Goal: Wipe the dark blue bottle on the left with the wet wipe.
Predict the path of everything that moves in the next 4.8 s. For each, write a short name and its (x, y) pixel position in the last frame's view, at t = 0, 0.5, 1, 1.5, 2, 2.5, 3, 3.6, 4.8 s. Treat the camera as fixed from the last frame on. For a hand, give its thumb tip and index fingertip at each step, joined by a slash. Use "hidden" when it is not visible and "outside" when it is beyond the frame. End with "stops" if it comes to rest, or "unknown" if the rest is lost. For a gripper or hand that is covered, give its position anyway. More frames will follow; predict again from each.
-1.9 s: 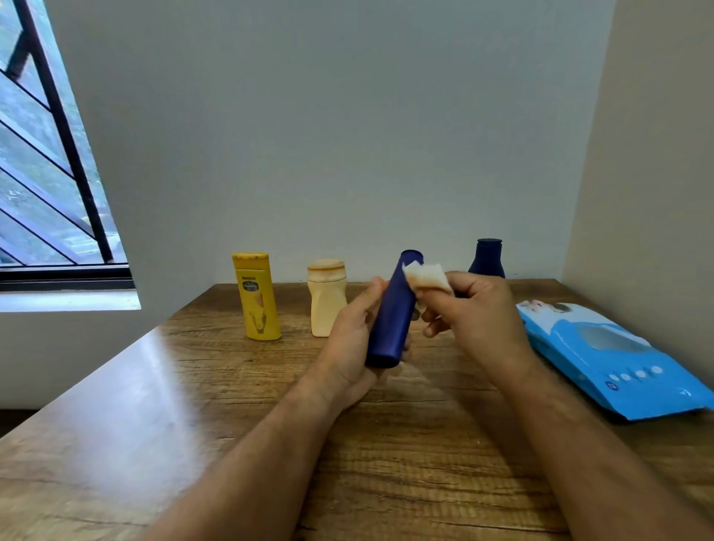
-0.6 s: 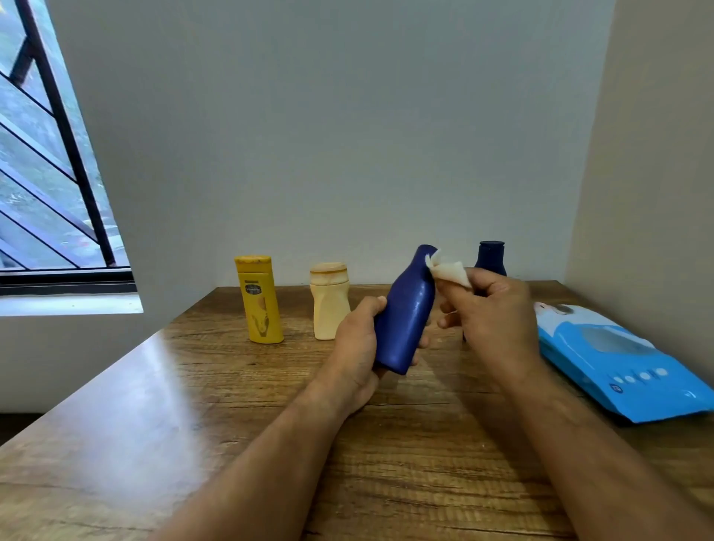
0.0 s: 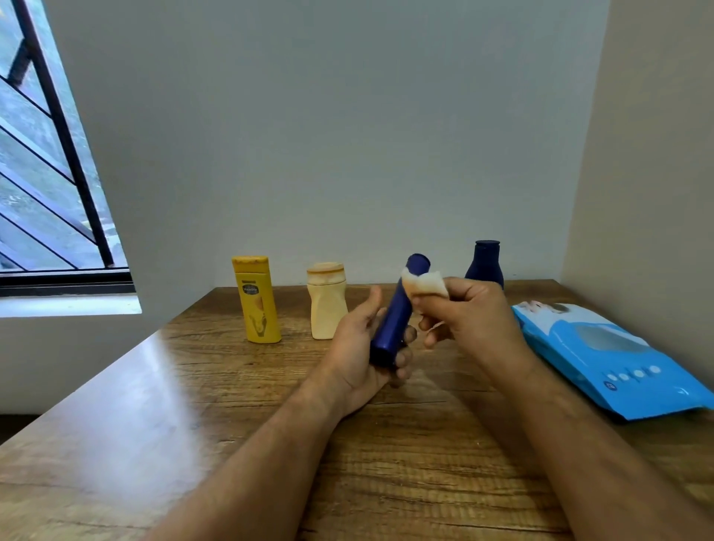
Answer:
dark blue bottle: (398, 312) (398, 298) (409, 317) (401, 295) (410, 309) (374, 303) (394, 303) (402, 293) (407, 285)
white wet wipe: (424, 284) (411, 310) (421, 277) (442, 276) (451, 274) (397, 336) (426, 315) (436, 302) (424, 301)
left hand: (383, 286)/(420, 313) (400, 289)/(426, 307) (403, 302)/(429, 323) (430, 325)/(384, 264) (435, 334)/(402, 294) (369, 290)/(386, 292) (395, 295)/(407, 296) (432, 316)/(397, 300) (367, 312)/(313, 297)
right hand: (415, 298)/(410, 290) (401, 315)/(395, 313) (429, 285)/(419, 266) (429, 279)/(426, 275) (443, 274)/(436, 267) (393, 351)/(388, 345) (417, 323)/(414, 320) (428, 309)/(431, 304) (420, 310)/(419, 298)

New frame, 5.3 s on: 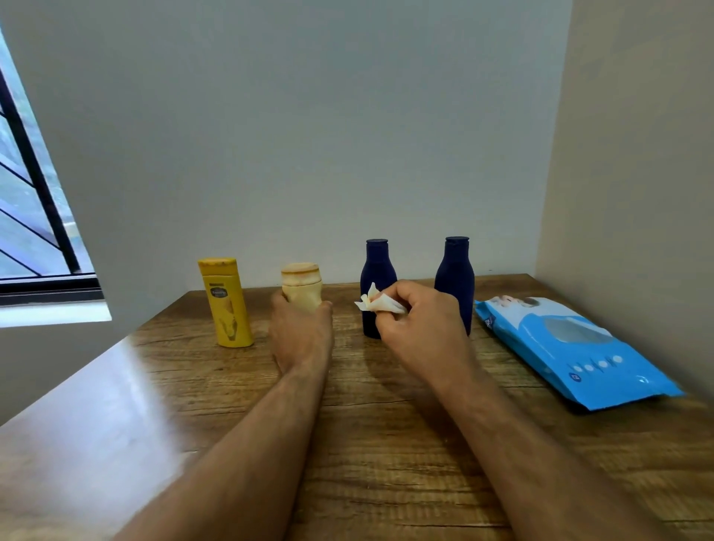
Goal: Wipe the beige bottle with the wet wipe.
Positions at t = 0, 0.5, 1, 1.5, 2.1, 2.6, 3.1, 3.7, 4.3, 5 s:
beige bottle: (302, 299) (337, 320) (323, 307) (324, 313) (323, 317) (337, 328) (352, 332) (347, 328) (342, 332) (325, 316)
white wet wipe: (379, 302) (365, 302) (337, 344) (335, 327) (336, 332) (336, 306) (356, 292) (360, 290) (347, 310) (343, 314)
left hand: (332, 297)/(290, 292) (369, 326)/(344, 294) (299, 294)/(337, 296) (297, 289)/(348, 297) (300, 294)/(345, 300) (328, 302)/(364, 305) (332, 298)/(370, 301) (328, 298)/(364, 301) (326, 302)/(364, 309) (330, 294)/(347, 295)
right hand: (379, 306)/(375, 296) (362, 305)/(354, 291) (337, 349)/(329, 334) (329, 335)/(325, 315) (334, 340)/(321, 322) (337, 324)/(335, 301) (359, 299)/(355, 276) (358, 298)/(361, 272) (344, 315)/(335, 296) (346, 316)/(333, 302)

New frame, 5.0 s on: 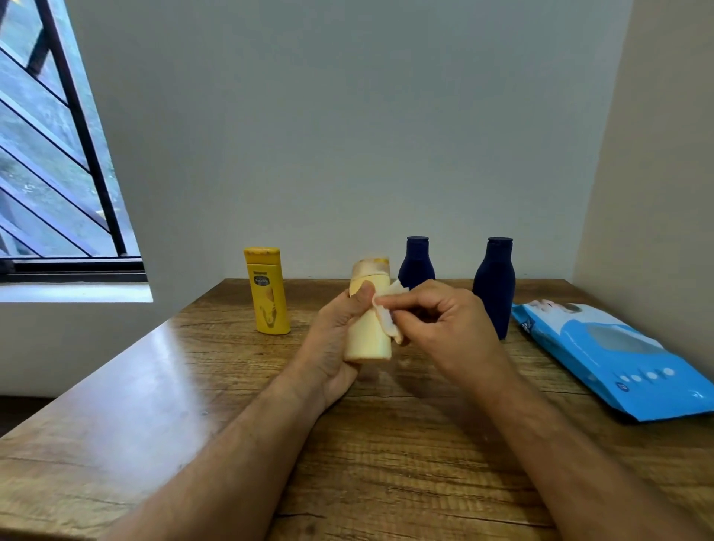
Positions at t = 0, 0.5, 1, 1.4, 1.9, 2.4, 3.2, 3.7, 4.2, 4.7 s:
beige bottle: (369, 309) (385, 312) (392, 328) (383, 322) (368, 307) (384, 322) (387, 315) (384, 316) (374, 320) (356, 309)
white wet wipe: (388, 308) (402, 302) (401, 294) (379, 314) (363, 333) (385, 297) (405, 288) (401, 291) (395, 302) (371, 318)
left hand: (375, 288)/(389, 290) (364, 285)/(385, 274) (378, 296)/(409, 295) (358, 295)/(401, 293) (324, 272)/(384, 276) (364, 282)/(405, 292) (363, 282)/(398, 284) (363, 278)/(386, 281) (360, 278)/(376, 279) (340, 274)/(380, 290)
right hand: (390, 310)/(379, 296) (402, 301)/(399, 281) (405, 297)/(401, 279) (381, 313)/(373, 298) (367, 334)/(356, 317) (386, 306)/(383, 290) (410, 284)/(408, 270) (404, 290)/(402, 276) (400, 292)/(397, 274) (370, 325)/(363, 314)

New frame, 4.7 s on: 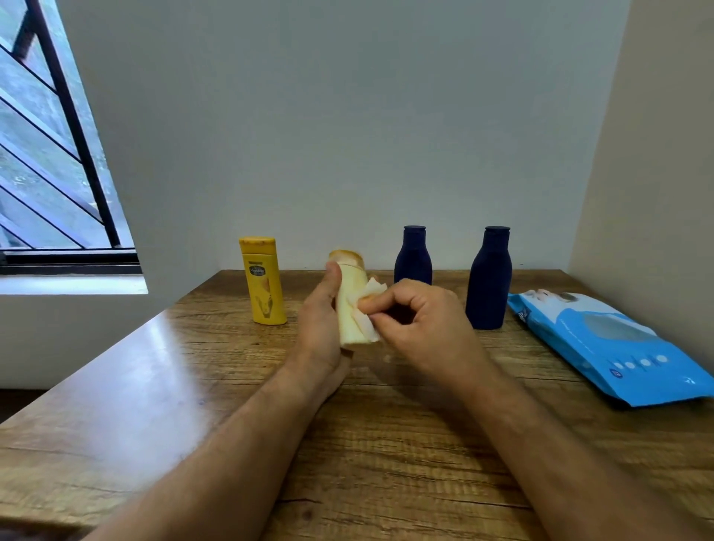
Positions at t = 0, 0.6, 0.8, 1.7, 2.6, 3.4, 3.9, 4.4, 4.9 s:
beige bottle: (353, 298) (348, 302) (353, 304) (354, 304) (368, 304) (373, 303) (365, 306) (365, 308) (377, 302)
white wet wipe: (368, 307) (390, 285) (380, 289) (368, 299) (392, 281) (397, 300) (375, 295) (379, 292) (405, 275)
left hand: (337, 263)/(376, 279) (322, 283)/(342, 291) (332, 291)/(341, 291) (337, 294)/(362, 299) (354, 286)/(370, 291) (378, 272)/(369, 253) (390, 309)/(387, 294) (384, 315)/(385, 298) (390, 319)/(379, 283)
right hand: (367, 314)/(360, 303) (393, 284)/(388, 269) (381, 294)/(376, 273) (367, 310)/(362, 289) (393, 290)/(392, 271) (402, 286)/(395, 275) (385, 292)/(374, 280) (388, 292)/(378, 279) (414, 271)/(407, 257)

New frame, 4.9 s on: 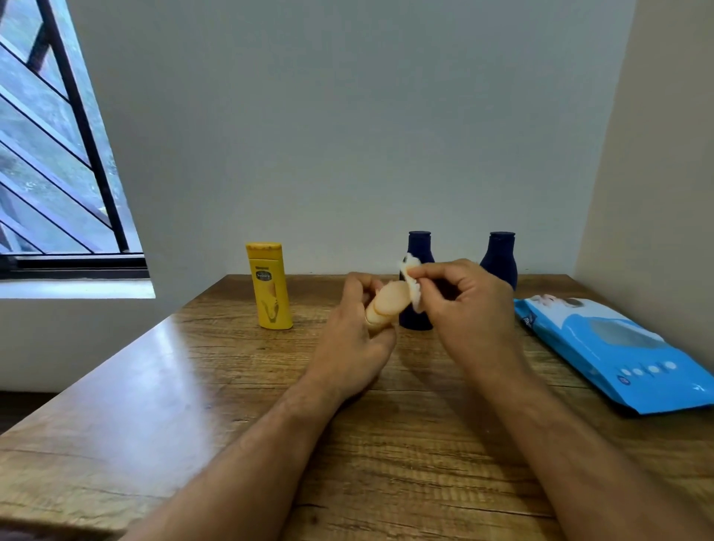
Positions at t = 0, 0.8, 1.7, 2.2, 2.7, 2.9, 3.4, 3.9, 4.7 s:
beige bottle: (383, 307) (385, 318) (381, 314) (368, 321) (376, 315) (386, 320) (395, 315) (369, 305) (354, 293)
white wet wipe: (411, 280) (403, 295) (390, 302) (381, 313) (393, 306) (399, 303) (424, 284) (415, 290) (406, 304)
left hand: (395, 324)/(385, 288) (375, 280)/(408, 290) (358, 272)/(385, 289) (375, 281)/(389, 301) (366, 280)/(401, 294) (369, 286)/(403, 294) (390, 285)/(406, 301) (382, 283)/(354, 265) (375, 305)/(332, 283)
right hand: (419, 277)/(412, 262) (407, 291)/(401, 282) (394, 300)/(390, 284) (382, 306)/(375, 296) (392, 298)/(387, 288) (396, 300)/(391, 289) (424, 284)/(409, 272) (441, 259)/(411, 278) (411, 301)/(418, 279)

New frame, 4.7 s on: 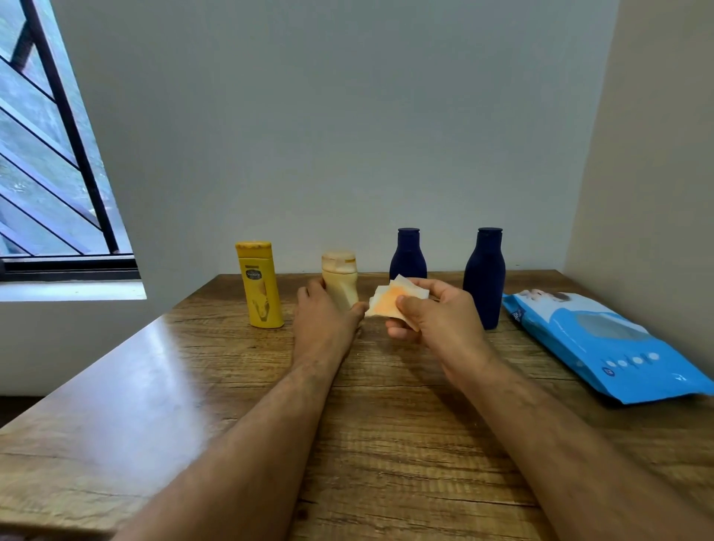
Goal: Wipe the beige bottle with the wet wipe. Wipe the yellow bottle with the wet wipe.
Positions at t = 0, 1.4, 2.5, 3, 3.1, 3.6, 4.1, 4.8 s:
beige bottle: (340, 289) (316, 264) (316, 264) (316, 264) (316, 264) (316, 264) hidden hidden
yellow lotion bottle: (259, 284) (259, 284) (325, 292) (314, 291) (328, 296) (321, 291) (333, 298) (329, 298)
white wet wipe: (395, 300) (320, 284) (342, 262) (313, 298) (326, 274) (324, 303) (334, 273) (343, 246)
left hand: (365, 302)/(323, 280) (291, 286)/(222, 269) (353, 281)/(343, 259) (301, 269)/(335, 276) (318, 281)/(345, 282) (300, 261)/(343, 270) (319, 266)/(356, 268) (319, 264)/(360, 268)
right hand: (399, 298)/(407, 275) (314, 276)/(310, 261) (359, 273)/(346, 259) (317, 307)/(304, 293) (334, 285)/(324, 266) (316, 295)/(311, 291) (350, 262)/(353, 250) (343, 265)/(343, 238)

